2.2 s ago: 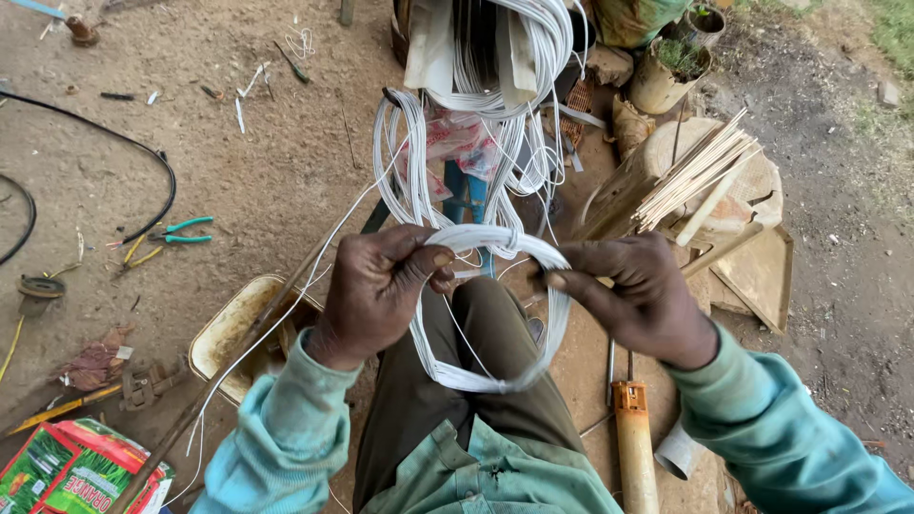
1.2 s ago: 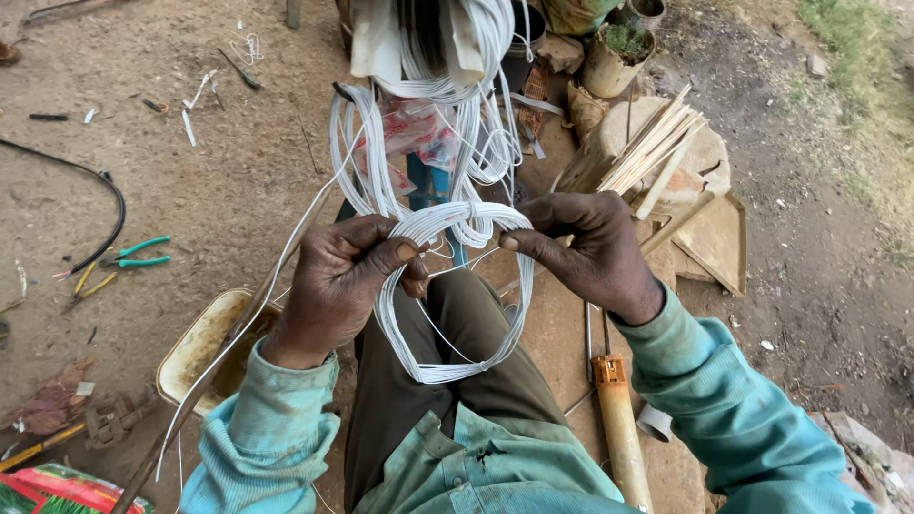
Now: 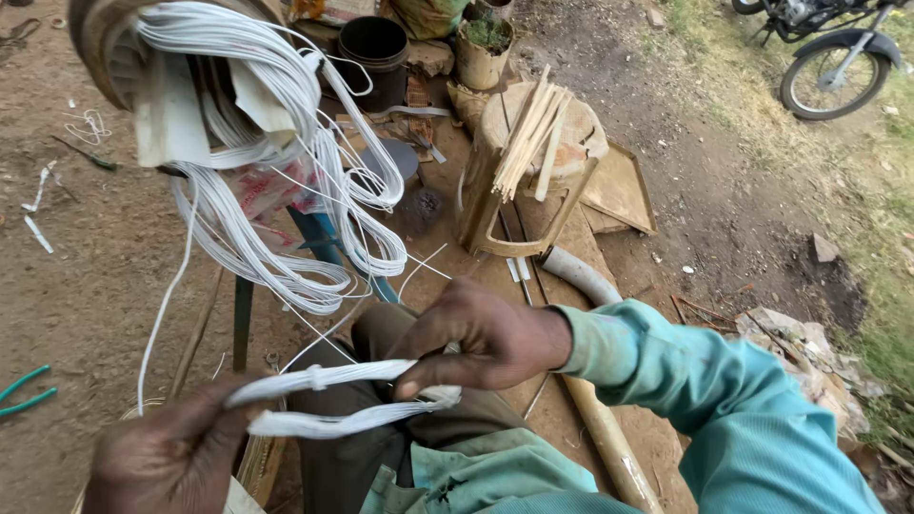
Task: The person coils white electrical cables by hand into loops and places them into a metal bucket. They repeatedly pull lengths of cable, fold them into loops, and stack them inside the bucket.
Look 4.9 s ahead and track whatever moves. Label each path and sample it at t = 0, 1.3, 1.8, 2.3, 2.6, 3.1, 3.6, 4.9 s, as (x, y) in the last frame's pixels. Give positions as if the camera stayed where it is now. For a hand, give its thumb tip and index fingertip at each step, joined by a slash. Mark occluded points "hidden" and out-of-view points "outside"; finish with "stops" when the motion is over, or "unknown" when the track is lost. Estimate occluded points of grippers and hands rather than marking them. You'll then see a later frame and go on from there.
white wire coil: (347, 397) (330, 315) (316, 287) (320, 294) (353, 291) (340, 275) (310, 303) (299, 338)
left hand: (251, 413)/(255, 383) (288, 323)/(302, 330) (281, 263)/(303, 273) (273, 297)/(282, 279) (356, 391)/(370, 388) (365, 362)/(382, 374) (189, 235)/(219, 229) (188, 262)/(243, 262)
right hand: (411, 396)/(392, 384) (358, 264)/(365, 278) (339, 227)/(346, 261) (350, 257)/(345, 260) (406, 362)/(412, 367) (402, 351)/(405, 366) (394, 342)/(407, 365) (356, 309)/(334, 287)

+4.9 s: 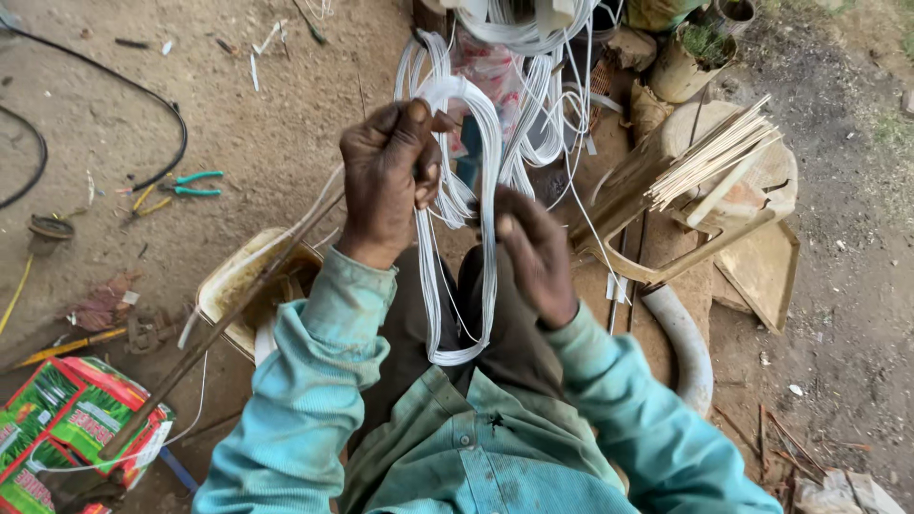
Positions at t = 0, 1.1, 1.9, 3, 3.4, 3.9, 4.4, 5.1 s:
white wire coil: (458, 218) (480, 241) (481, 236) (491, 244) (481, 207) (475, 202) (473, 212) (483, 209)
left hand: (419, 110)/(447, 135) (467, 160)/(476, 169) (474, 158)/(489, 169) (469, 197)/(476, 213) (467, 169)/(489, 176) (465, 146)/(475, 174) (446, 179)/(469, 199) (470, 137)/(484, 163)
right hand: (503, 225)/(489, 199) (528, 163)/(526, 165) (551, 149)/(521, 156) (543, 193)/(540, 217) (534, 170)/(525, 211) (521, 154)/(505, 197) (519, 156)/(498, 169) (523, 181)/(523, 195)

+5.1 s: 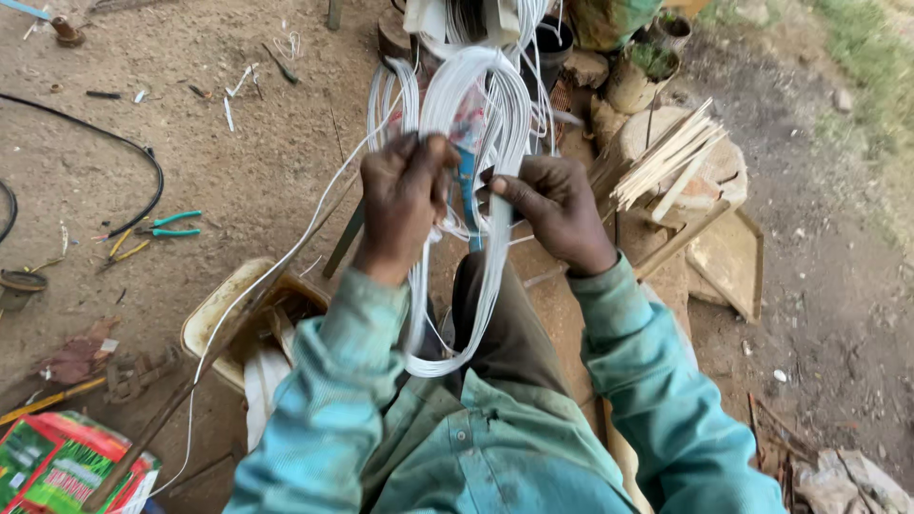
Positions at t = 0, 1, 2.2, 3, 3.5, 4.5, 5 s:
white wire coil: (464, 211) (469, 200) (494, 215) (527, 175) (518, 172) (505, 178) (474, 182)
left hand: (447, 144)/(462, 169) (441, 109)/(462, 138) (439, 122)/(473, 116) (457, 48)/(482, 46) (451, 46)/(479, 46) (425, 61)/(455, 53) (451, 88)/(433, 44)
right hand: (498, 183)/(500, 196) (497, 197)/(492, 198) (524, 73)/(508, 83) (557, 80)/(547, 60) (505, 93)/(503, 61) (506, 72)/(510, 42) (507, 75)/(509, 49)

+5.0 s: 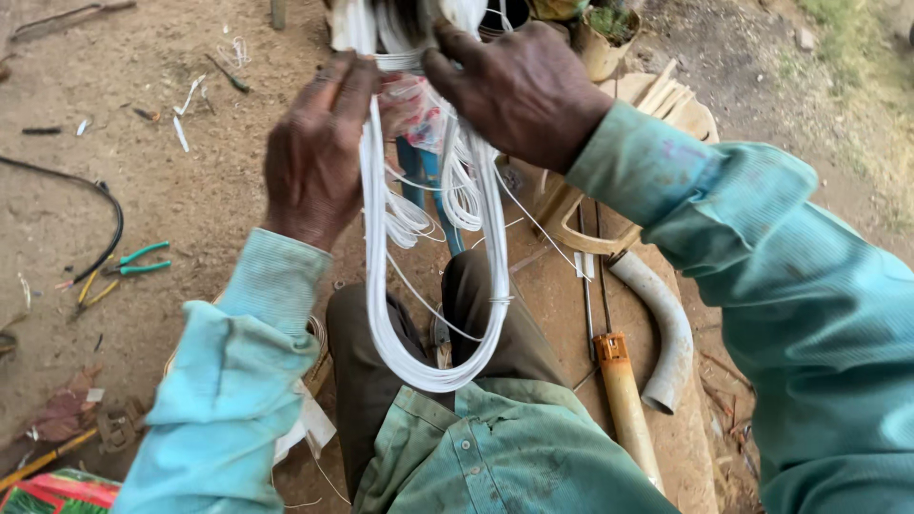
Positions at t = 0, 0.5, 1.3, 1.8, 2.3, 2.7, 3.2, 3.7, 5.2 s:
white wire coil: (433, 200) (417, 202) (446, 208) (445, 221) (444, 216) (435, 189) (437, 179) (469, 172) (445, 162)
left hand: (393, 104)/(366, 60) (365, 87)/(367, 58) (386, 80)/(378, 63) (360, 80)/(355, 85) (368, 86)/(359, 87) (370, 75)/(349, 75) (371, 74)/(363, 67) (395, 67)/(379, 70) (373, 71)/(363, 67)
right hand: (451, 83)/(449, 55) (451, 84)/(445, 46) (449, 69)/(431, 7) unknown

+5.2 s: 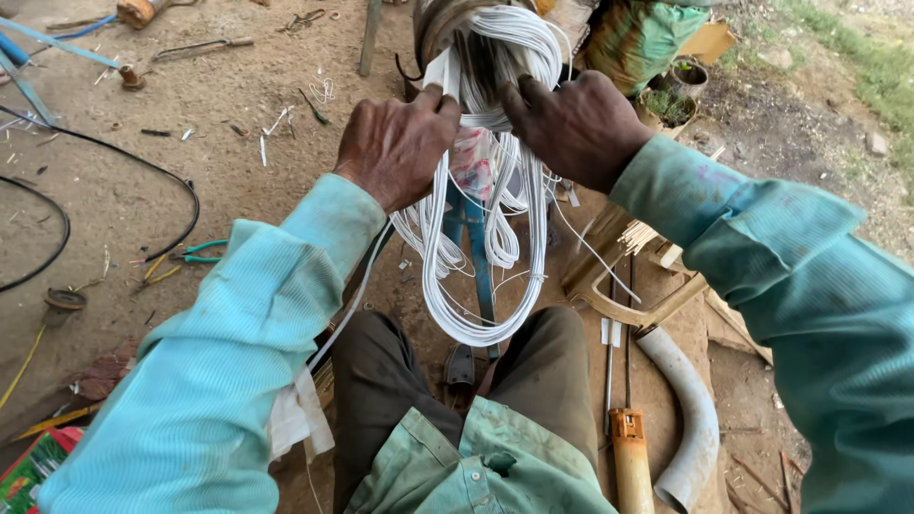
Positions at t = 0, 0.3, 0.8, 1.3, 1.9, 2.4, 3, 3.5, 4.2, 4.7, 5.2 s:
white wire coil: (486, 207) (488, 215) (499, 217) (490, 218) (474, 226) (469, 211) (468, 202) (470, 192) (488, 169) (496, 162) (499, 179)
left hand: (436, 121)/(428, 117) (442, 125)/(434, 116) (464, 131)/(442, 116) (465, 137)/(447, 125) (454, 142)/(418, 143) (446, 132)/(418, 130) (447, 129)/(416, 129) (463, 142)/(417, 128) (448, 104)/(431, 111) (520, 173)/(528, 143) (544, 107)/(539, 71)
right hand: (522, 125)/(511, 73) (514, 137)/(504, 83) (530, 134)/(506, 86) (518, 123)/(505, 84) (503, 142)/(537, 130) (511, 142)/(534, 119) (513, 139)/(531, 131) (509, 137)/(532, 130) (521, 119)/(530, 107) (567, 15)/(543, 2) outside

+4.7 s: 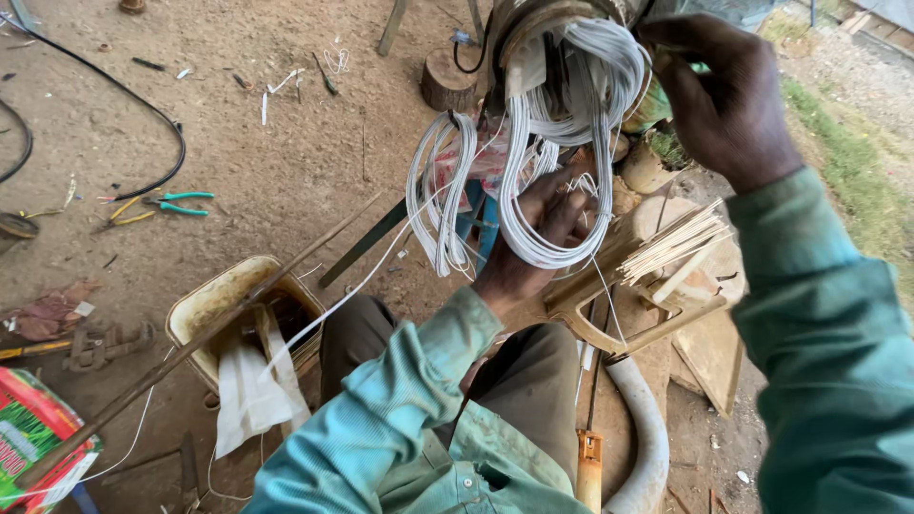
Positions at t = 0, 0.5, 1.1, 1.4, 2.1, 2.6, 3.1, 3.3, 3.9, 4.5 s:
white wire coil: (556, 183) (543, 198) (547, 192) (527, 183) (470, 172) (461, 153) (487, 160) (487, 160) (487, 160) (490, 167)
left hand: (579, 199)/(585, 170) (604, 138)/(603, 102) (605, 130)/(610, 97) (498, 205)/(512, 187) (441, 118)/(454, 63) (442, 114)/(437, 123) (419, 117)/(426, 106) (450, 180)/(456, 167) (496, 182)/(512, 188) (504, 180)/(532, 172)
right hand: (662, 59)/(639, 40) outside/(564, 0) outside (566, 116)/(617, 24) (533, 104)/(576, 17) (540, 97)/(577, 22) (556, 95)/(589, 25) (561, 105)/(593, 22) (556, 113)/(598, 26) (594, 100)/(617, 42)

